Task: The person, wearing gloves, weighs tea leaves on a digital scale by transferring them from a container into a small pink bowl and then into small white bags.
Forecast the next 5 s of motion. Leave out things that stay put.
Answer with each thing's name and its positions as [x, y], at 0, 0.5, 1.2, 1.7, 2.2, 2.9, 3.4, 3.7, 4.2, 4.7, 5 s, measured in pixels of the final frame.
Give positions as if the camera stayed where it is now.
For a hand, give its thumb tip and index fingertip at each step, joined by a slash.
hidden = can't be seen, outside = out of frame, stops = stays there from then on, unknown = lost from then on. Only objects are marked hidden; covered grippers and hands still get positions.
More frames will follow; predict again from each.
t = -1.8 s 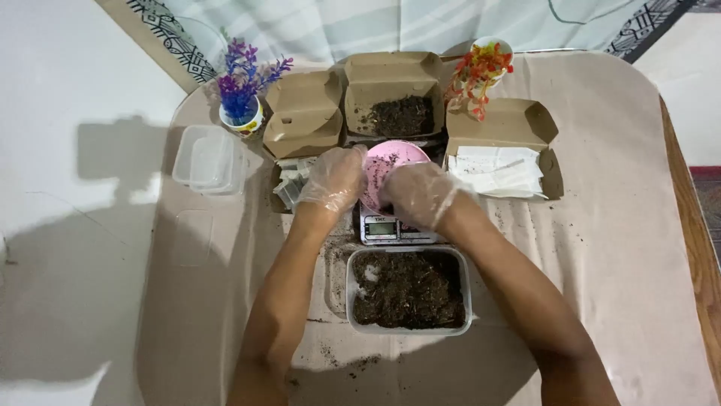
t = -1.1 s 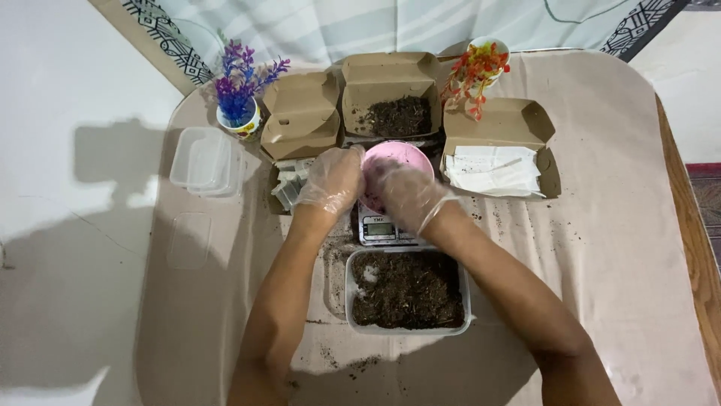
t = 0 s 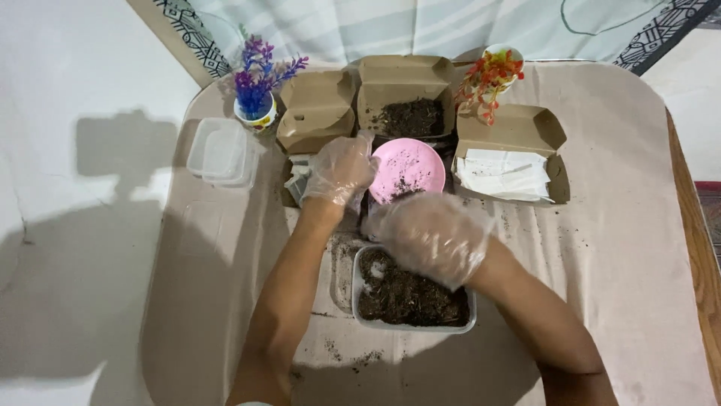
left hand: [376, 161]/[366, 152] [372, 157]/[374, 159] [389, 341]/[394, 251] [398, 351]/[387, 245] [396, 357]/[391, 250] [398, 337]/[391, 244] stops
right hand: [398, 236]/[412, 240] [381, 270]/[393, 271] [394, 257]/[402, 268] [404, 201]/[403, 194] [413, 190]/[405, 178] [473, 258]/[484, 265] [396, 309]/[389, 314] [411, 233]/[403, 226] [415, 188]/[403, 182] [445, 336]/[441, 337] [419, 279]/[422, 280]

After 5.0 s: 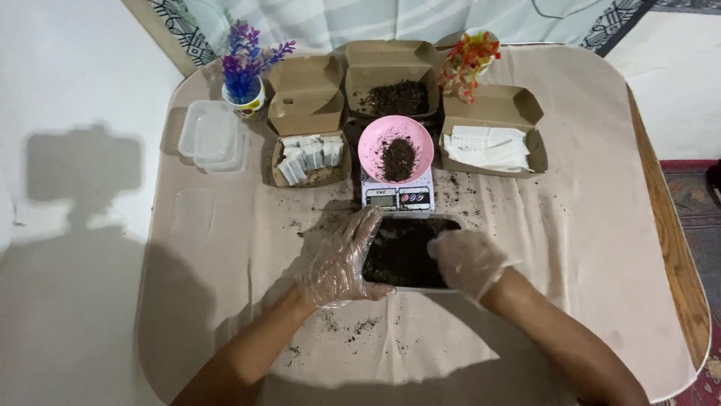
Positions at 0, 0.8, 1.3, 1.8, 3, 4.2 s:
right hand: [415, 245]/[418, 246] [428, 260]/[415, 244] [417, 254]/[395, 235] [433, 265]/[435, 268] [437, 239]/[437, 239] [411, 237]/[412, 239]

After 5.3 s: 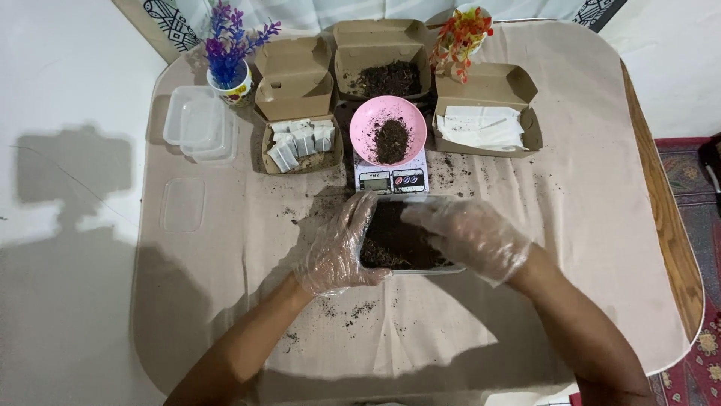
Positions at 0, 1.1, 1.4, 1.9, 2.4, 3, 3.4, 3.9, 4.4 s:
left hand: [389, 276]/[373, 195] [395, 273]/[375, 190] [391, 274]/[376, 189] [392, 272]/[375, 191] [393, 274]/[375, 190] [390, 277]/[374, 193] [388, 280]/[373, 194] [390, 275]/[368, 190] [377, 274]/[361, 181]
right hand: [425, 239]/[405, 216] [426, 198]/[409, 187] [413, 212]/[398, 202] [378, 231]/[367, 223] [414, 241]/[406, 233] [406, 184]/[401, 179] [385, 108]/[371, 101] [385, 121]/[387, 124] [387, 105]/[385, 108]

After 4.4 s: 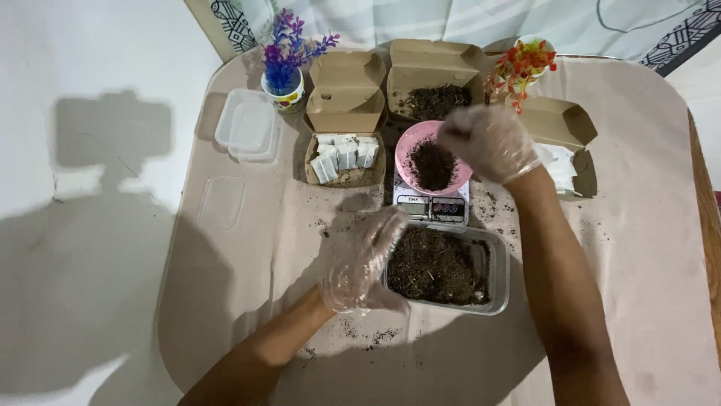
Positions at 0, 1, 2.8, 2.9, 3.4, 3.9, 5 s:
left hand: [416, 311]/[412, 214] [425, 163]/[426, 159] [414, 151]/[440, 126] [408, 146]/[430, 121] [442, 123]/[458, 124] [469, 122]/[468, 102] [444, 136]/[454, 130]
right hand: [441, 135]/[439, 137] [456, 152]/[466, 150] [397, 283]/[383, 263] [402, 281]/[385, 263] [398, 278]/[390, 263] [397, 279]/[383, 262] [404, 276]/[388, 262]

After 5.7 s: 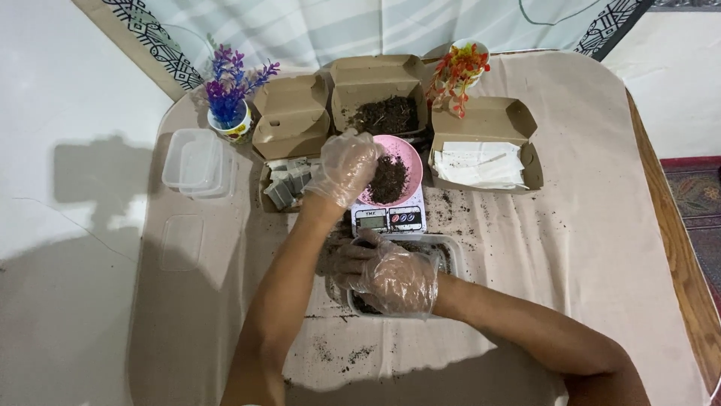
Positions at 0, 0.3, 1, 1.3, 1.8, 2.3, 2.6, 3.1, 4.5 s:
left hand: [375, 154]/[374, 142] [376, 161]/[371, 166] [382, 149]/[377, 145] [386, 164]/[381, 165] [389, 165]/[381, 163] [369, 147]/[362, 126] [366, 188]/[360, 186] [376, 189]/[364, 185] [364, 151]/[361, 135]
right hand: [366, 295]/[346, 281] [363, 294]/[346, 282] [364, 293]/[347, 281] [363, 292]/[342, 280] [366, 266]/[353, 258] [365, 291]/[344, 281] stops

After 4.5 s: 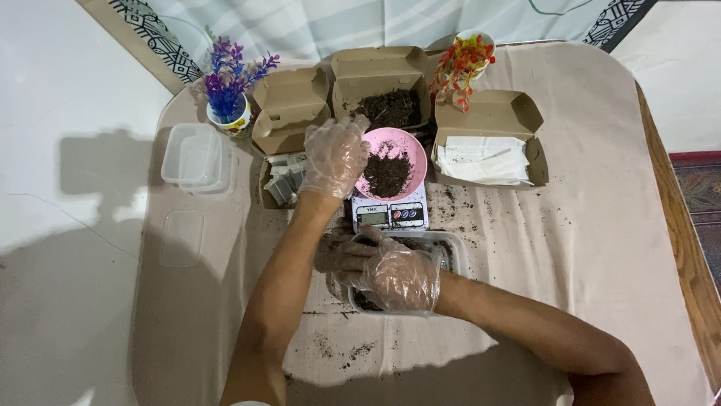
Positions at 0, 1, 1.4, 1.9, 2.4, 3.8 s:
left hand: [366, 145]/[362, 130] [381, 173]/[371, 164] [382, 158]/[376, 154] [374, 123]/[376, 87] [385, 136]/[387, 109] [377, 162]/[377, 151]

